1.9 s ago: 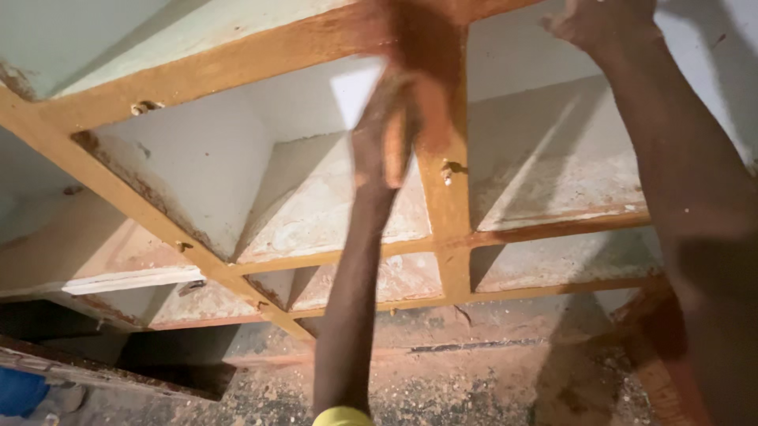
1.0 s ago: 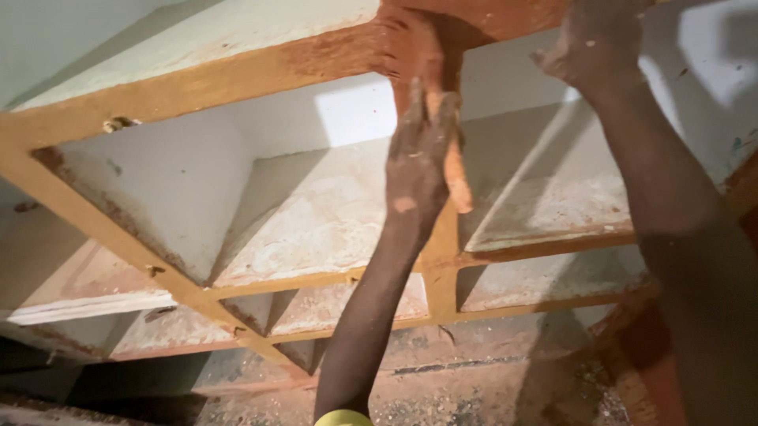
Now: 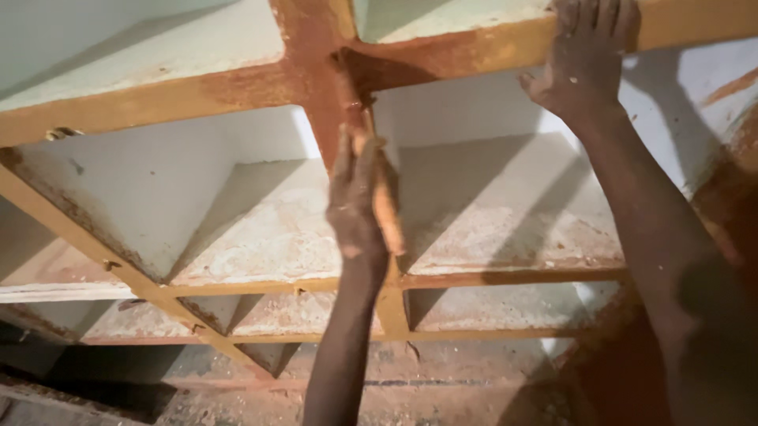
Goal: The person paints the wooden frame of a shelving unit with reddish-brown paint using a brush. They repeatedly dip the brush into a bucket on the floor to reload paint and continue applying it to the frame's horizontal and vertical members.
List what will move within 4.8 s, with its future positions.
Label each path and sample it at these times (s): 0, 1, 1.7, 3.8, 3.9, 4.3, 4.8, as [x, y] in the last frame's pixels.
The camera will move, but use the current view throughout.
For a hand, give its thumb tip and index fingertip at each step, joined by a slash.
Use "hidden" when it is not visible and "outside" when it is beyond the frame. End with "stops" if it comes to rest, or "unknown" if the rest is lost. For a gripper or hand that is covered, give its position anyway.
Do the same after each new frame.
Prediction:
wide paintbrush with orange handle: [361, 136] [496, 109] [470, 116] [198, 123] [233, 123] [313, 138] [345, 201]
left hand: [380, 164]/[386, 135] [503, 137]/[507, 113] [477, 144]/[479, 116] [226, 147]/[213, 124] [255, 157]/[250, 133] [320, 177]/[299, 131] [266, 155]/[237, 124]
right hand: [526, 79]/[572, 9] [515, 72]/[555, 14] [517, 70]/[554, 7] unknown

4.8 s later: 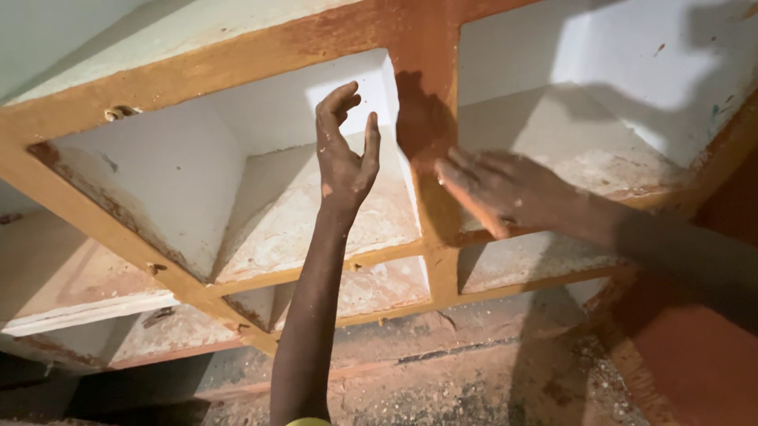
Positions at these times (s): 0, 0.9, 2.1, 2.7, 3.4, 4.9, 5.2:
wide paintbrush with orange handle: [438, 163] [743, 11] outside outside outside outside outside
left hand: [374, 119]/[348, 86] [482, 100]/[480, 62] [552, 12]/outside [555, 14]/outside [554, 15]/outside [546, 16]/outside [546, 19]/outside
right hand: [486, 196]/[442, 163] [700, 45]/outside outside outside outside outside outside

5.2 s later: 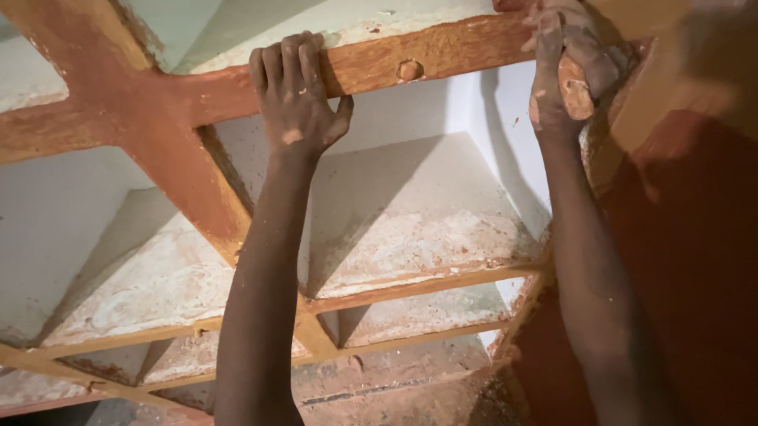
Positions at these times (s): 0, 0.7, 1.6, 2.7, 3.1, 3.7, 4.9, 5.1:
wide paintbrush with orange handle: [559, 41] [551, 105] [629, 88] [582, 138] [647, 80] [640, 104] [594, 387] outside
left hand: [340, 91]/[310, 37] [338, 85]/[309, 29] [355, 87]/[319, 27] [457, 72]/[414, 6] [436, 76]/[399, 9] [429, 89]/outside [530, 346]/[531, 339] [521, 408]/[527, 407]
right hand: [546, 36]/[541, 36] [553, 103]/[565, 87] [659, 95]/[672, 83] [613, 144]/[621, 133] [640, 116]/[648, 94] outside/[712, 66] [640, 420]/[628, 404] outside

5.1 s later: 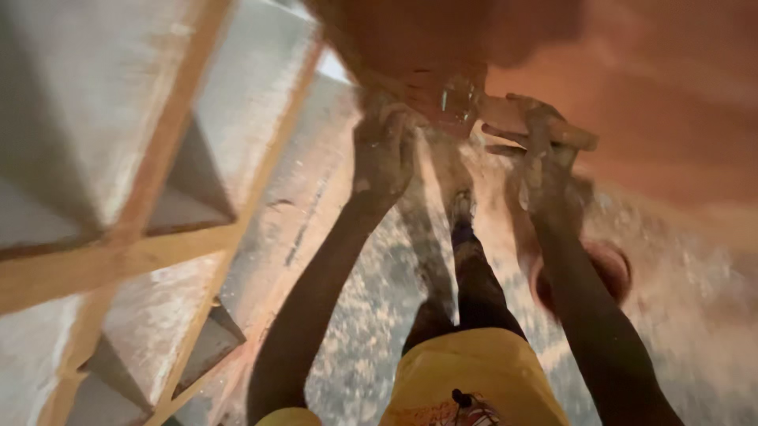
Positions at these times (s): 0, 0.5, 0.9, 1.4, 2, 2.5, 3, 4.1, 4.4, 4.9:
wide paintbrush with orange handle: [488, 109] [572, 321] [524, 334] [515, 333] [450, 311] outside outside outside hidden outside
left hand: [411, 128]/[415, 121] [479, 299]/[473, 285] [493, 331]/[493, 323] [482, 333]/[484, 329] [445, 319]/[450, 325] [14, 275]/[51, 229] outside unknown
right hand: [540, 121]/[541, 118] [580, 328]/[586, 327] [527, 342]/[530, 337] [528, 357]/[526, 350] [436, 366]/[439, 336] [62, 408]/outside outside outside outside outside

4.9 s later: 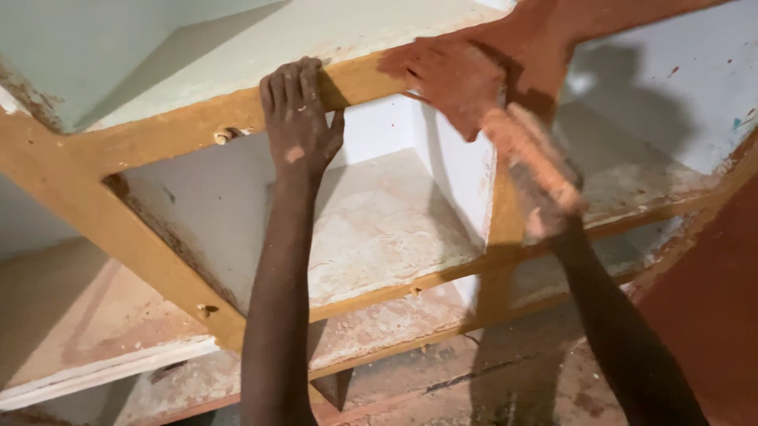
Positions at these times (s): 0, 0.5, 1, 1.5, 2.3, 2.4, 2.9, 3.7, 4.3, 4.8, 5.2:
wide paintbrush with orange handle: [491, 121] [557, 93] [609, 76] [463, 130] [417, 137] [444, 126] [455, 118] [477, 117] [486, 113] [466, 108] [517, 92]
left hand: [338, 108]/[314, 60] [329, 109]/[306, 66] [334, 111]/[302, 60] [331, 121]/[303, 62] [317, 132]/[284, 67] [317, 134]/[283, 69] [313, 130]/[281, 62] [345, 123]/[324, 53] [346, 124]/[324, 50] [323, 128]/[302, 53] [330, 132]/[299, 56]
right hand: [523, 151]/[537, 111] [567, 136]/[584, 94] [598, 126]/[630, 83] [478, 171]/[486, 126] [435, 161]/[440, 126] [462, 146]/[469, 112] [469, 161]/[472, 130] [495, 148]/[492, 113] [503, 147]/[502, 119] [474, 150]/[479, 119] [510, 132]/[516, 102]

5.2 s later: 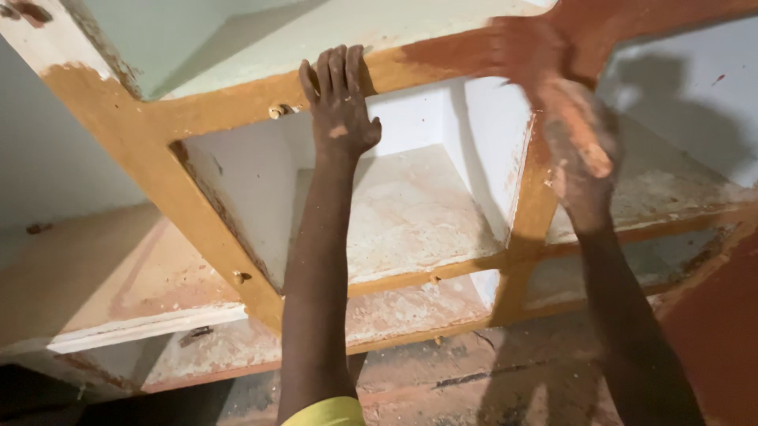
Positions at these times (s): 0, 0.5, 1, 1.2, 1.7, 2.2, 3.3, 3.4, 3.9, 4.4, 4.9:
wide paintbrush with orange handle: [551, 89] [476, 106] [530, 97] [481, 111] [467, 107] [515, 100] [448, 115] [501, 90] [463, 110] [511, 102] [535, 98]
left hand: [371, 120]/[352, 47] [373, 118]/[358, 46] [371, 126]/[351, 49] [365, 121]/[347, 50] [316, 136]/[285, 65] [316, 139]/[286, 70] [323, 131]/[291, 69] [323, 129]/[289, 67] [326, 119]/[315, 61] [341, 129]/[314, 63] [342, 133]/[320, 63]
right hand: [541, 126]/[549, 98] [490, 134]/[492, 100] [516, 128]/[524, 102] [504, 140]/[501, 114] [487, 141]/[476, 121] [505, 120]/[503, 102] [491, 149]/[482, 128] [527, 137]/[519, 106] [478, 135]/[483, 111] [498, 122]/[509, 102] [546, 115]/[542, 86]

